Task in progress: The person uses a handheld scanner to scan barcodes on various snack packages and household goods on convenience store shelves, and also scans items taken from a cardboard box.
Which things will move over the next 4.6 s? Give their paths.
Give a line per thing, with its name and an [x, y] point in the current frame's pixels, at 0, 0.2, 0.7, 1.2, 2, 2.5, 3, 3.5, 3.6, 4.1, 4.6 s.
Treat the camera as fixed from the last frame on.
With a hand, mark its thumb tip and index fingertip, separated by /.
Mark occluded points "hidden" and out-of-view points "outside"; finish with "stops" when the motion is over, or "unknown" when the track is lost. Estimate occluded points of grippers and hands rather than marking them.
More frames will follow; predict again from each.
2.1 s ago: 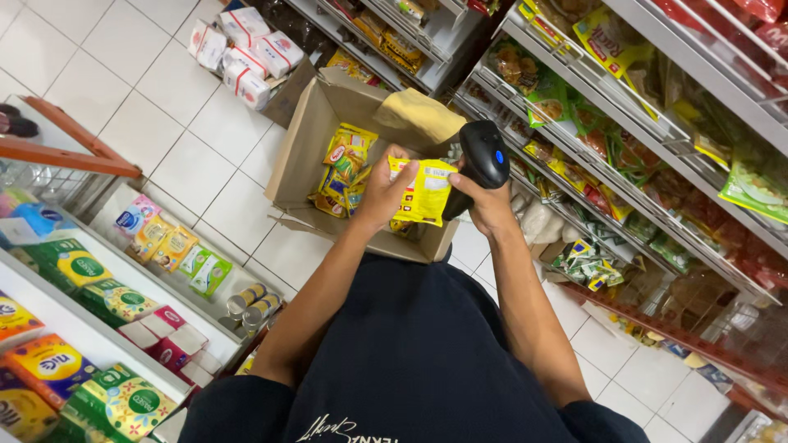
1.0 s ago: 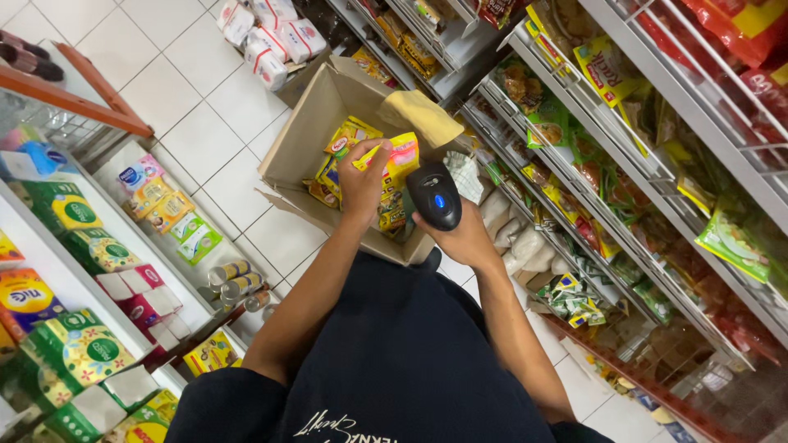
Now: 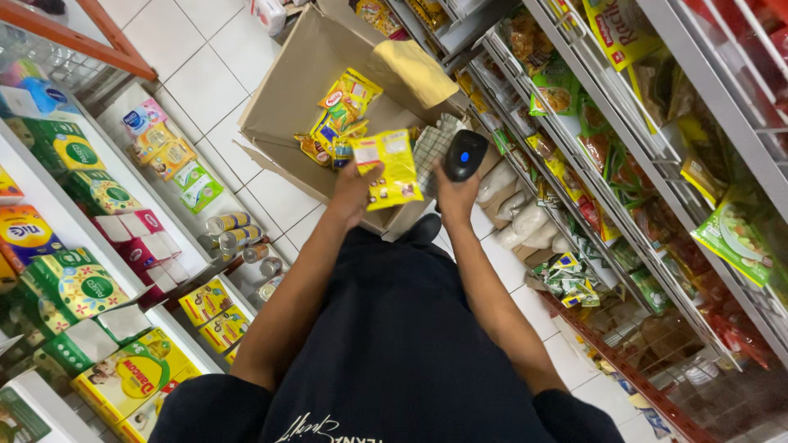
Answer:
black barcode scanner: [464, 155] [459, 158] [423, 124] [411, 101] [379, 111] [370, 126] [453, 149] [442, 146] [443, 146] [436, 137] [447, 98]
yellow Sasa packet with red label: [388, 169] [375, 166] [380, 128] [365, 90] [314, 93] [328, 116] [351, 132] [357, 127] [350, 130] [364, 123] [375, 81]
green and white checkered cloth: [435, 148] [430, 151] [391, 121] [358, 91] [299, 62] [297, 83] [353, 86] [363, 71] [361, 66] [345, 126] [345, 126]
left hand: [380, 165]/[382, 157] [367, 162]/[370, 154] [377, 136]/[383, 123] [363, 106]/[374, 107] [351, 67]/[369, 74] [362, 86]/[379, 93] [363, 111]/[377, 117] [363, 108]/[376, 112] [355, 110]/[368, 114] [360, 90]/[370, 105] [335, 121]/[353, 106]
right hand: [433, 162]/[448, 159] [430, 165]/[445, 162] [393, 135]/[406, 127] [379, 109]/[391, 104] [350, 133]/[372, 116] [340, 148]/[356, 128] [419, 158]/[438, 142] [417, 149]/[431, 147] [419, 149]/[437, 146] [409, 140]/[421, 139] [411, 112]/[423, 93]

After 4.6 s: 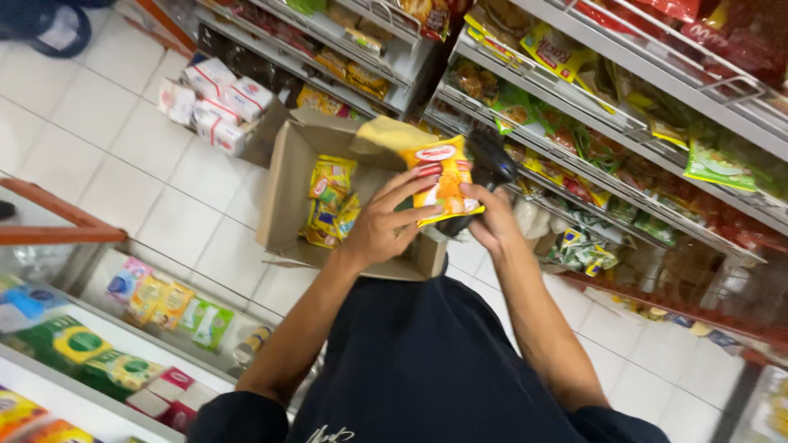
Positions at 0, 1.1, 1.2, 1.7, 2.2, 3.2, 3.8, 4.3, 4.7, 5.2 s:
black barcode scanner: [488, 162] [667, 137] [674, 133] outside outside outside outside [444, 135] [404, 189] [400, 218]
yellow Sasa packet with red label: [441, 180] [585, 89] [613, 45] outside outside outside outside hidden hidden hidden
yellow Sasa packet with green label: [326, 194] [326, 194] [326, 194] [326, 194] [326, 194] [326, 194] [326, 194] [326, 194] [326, 194] [357, 195]
left hand: [420, 223]/[439, 209] [540, 120]/[565, 55] [566, 86]/[594, 9] outside outside outside outside [400, 138]/[398, 122] [364, 224]/[359, 212] [367, 204]/[358, 198]
right hand: [464, 185]/[461, 164] [591, 135]/[628, 113] [597, 134]/[637, 111] [732, 65]/outside [786, 7]/outside outside outside [412, 143]/[420, 125] [388, 201]/[396, 199] [384, 230]/[397, 226]

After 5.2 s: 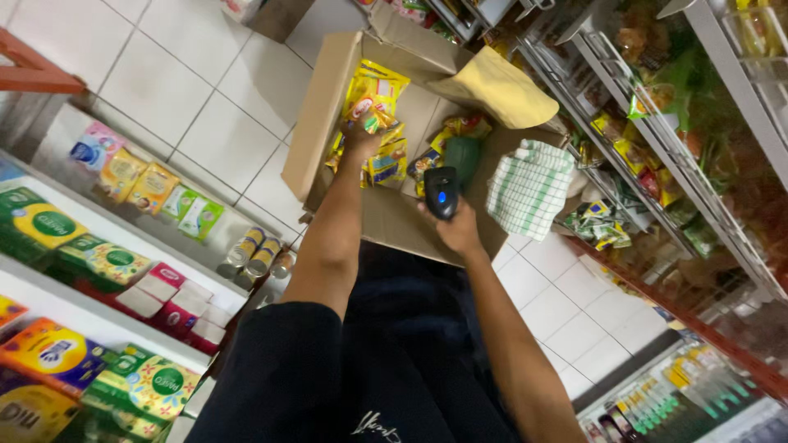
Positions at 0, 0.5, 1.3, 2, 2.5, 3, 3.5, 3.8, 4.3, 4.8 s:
black barcode scanner: [441, 192] [451, 188] [495, 168] [523, 200] [590, 248] [621, 272] [561, 320] [622, 297] [648, 305] [650, 311]
yellow Sasa packet with green label: [371, 119] [374, 112] [426, 176] [446, 218] [504, 262] [534, 302] [519, 304] [555, 317] [592, 322] [586, 332]
left hand: [380, 131]/[365, 115] [373, 119]/[358, 112] [406, 219]/[417, 208] [414, 202]/[417, 186] [472, 232]/[473, 233] [528, 279]/[524, 270] [514, 291]/[516, 263] [548, 335]/[531, 283] [586, 354]/[599, 327] [580, 365]/[597, 336]
right hand: [418, 207]/[432, 198] [428, 203]/[446, 205] [473, 175]/[472, 165] [486, 226]/[494, 192] [541, 269]/[556, 249] [568, 292]/[585, 270] [541, 347]/[544, 322] [586, 316]/[591, 301] [595, 323]/[614, 307] [600, 328]/[615, 310]

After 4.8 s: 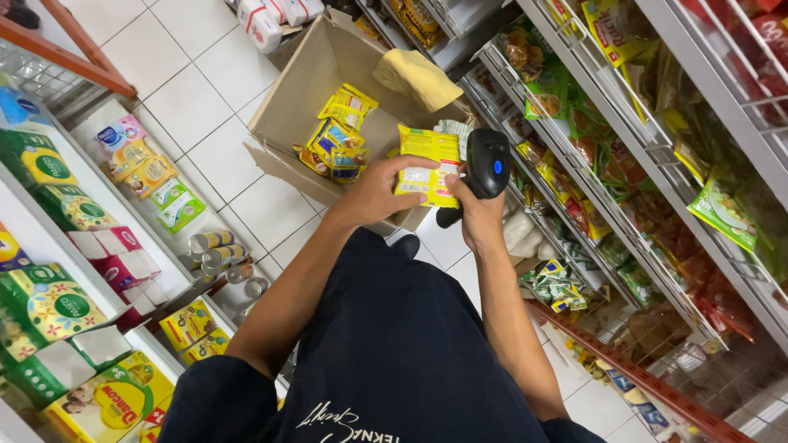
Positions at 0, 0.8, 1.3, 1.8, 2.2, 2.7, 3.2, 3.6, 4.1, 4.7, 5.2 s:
black barcode scanner: [486, 162] [389, 170] [452, 145] [453, 156] [467, 165] [474, 140] [481, 164] [415, 154] [446, 140] stops
yellow Sasa packet with green label: [428, 166] [360, 88] [391, 136] [394, 163] [386, 133] [410, 153] [382, 132] [373, 127] [354, 151] [366, 146] [399, 125]
green and white checkered cloth: [454, 133] [454, 133] [454, 133] [454, 133] [440, 149] [443, 124] [442, 152] [379, 159] [423, 131] [424, 137] [452, 187]
left hand: [424, 200]/[435, 166] [375, 136]/[374, 92] [381, 145]/[389, 142] [386, 149]/[397, 150] [378, 128]/[389, 122] [413, 148]/[422, 153] [366, 106]/[383, 102] [379, 117]/[398, 122] [353, 130]/[366, 140] [366, 119]/[386, 128] [392, 104]/[388, 97]
right hand: [448, 180]/[461, 166] [363, 190]/[371, 184] [416, 150]/[430, 142] [428, 164]/[448, 152] [439, 166]/[457, 164] [441, 140]/[459, 136] [446, 164]/[455, 164] [387, 169]/[402, 156] [435, 159]/[455, 143] [428, 165]/[449, 145] [406, 147]/[424, 137]

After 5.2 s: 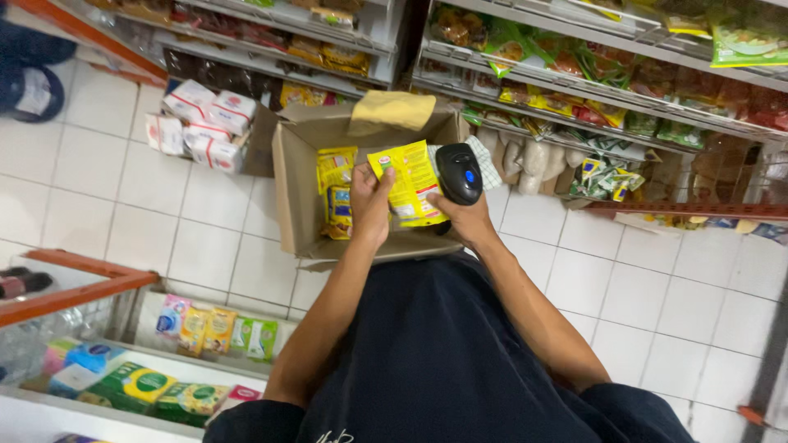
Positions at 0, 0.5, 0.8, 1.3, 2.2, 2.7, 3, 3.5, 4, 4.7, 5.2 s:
black barcode scanner: [458, 174] [501, 172] [567, 150] [743, 102] outside outside outside outside outside [519, 110] [447, 171]
yellow Sasa packet with green label: [409, 183] [418, 151] [499, 116] [691, 32] outside outside outside outside outside hidden hidden
left hand: [390, 169]/[380, 163] [422, 153]/[432, 139] [498, 120]/[494, 110] [668, 87]/[662, 17] outside outside outside outside outside [468, 120]/[469, 113] [385, 194]/[381, 196]
right hand: [428, 198]/[436, 177] [458, 178]/[469, 168] [517, 165]/[535, 142] [667, 99]/[698, 87] outside outside outside outside outside [489, 132]/[492, 105] [430, 185]/[438, 183]

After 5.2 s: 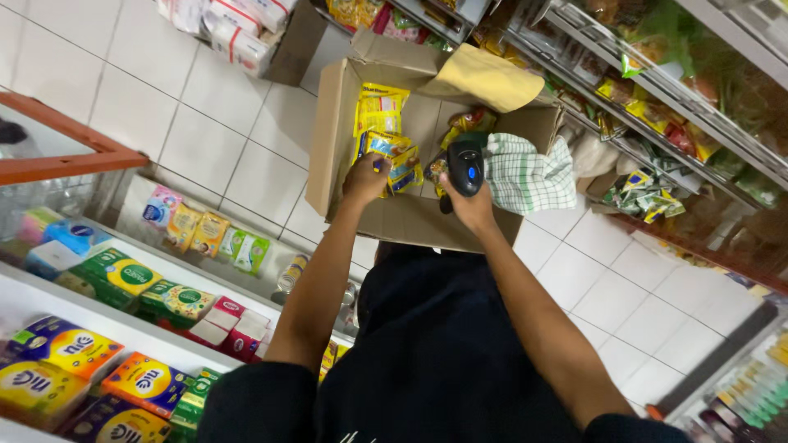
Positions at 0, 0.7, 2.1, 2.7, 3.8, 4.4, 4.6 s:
black barcode scanner: [465, 166] [461, 179] [467, 174] [504, 182] [737, 287] [715, 271] [698, 262]
yellow Blue Band sachet: [385, 150] [388, 144] [384, 135] [442, 172] [640, 256] [634, 263] [607, 254]
left hand: [387, 164]/[380, 162] [402, 129]/[392, 120] [408, 142]/[409, 141] [425, 182]/[426, 159] [642, 277]/[628, 248] [611, 276]/[613, 251] [582, 261]/[587, 239]
right hand: [441, 178]/[451, 175] [435, 188]/[443, 186] [444, 182]/[453, 175] [468, 202]/[484, 175] [689, 297]/[696, 286] [666, 282]/[675, 275] [649, 273]/[659, 266]

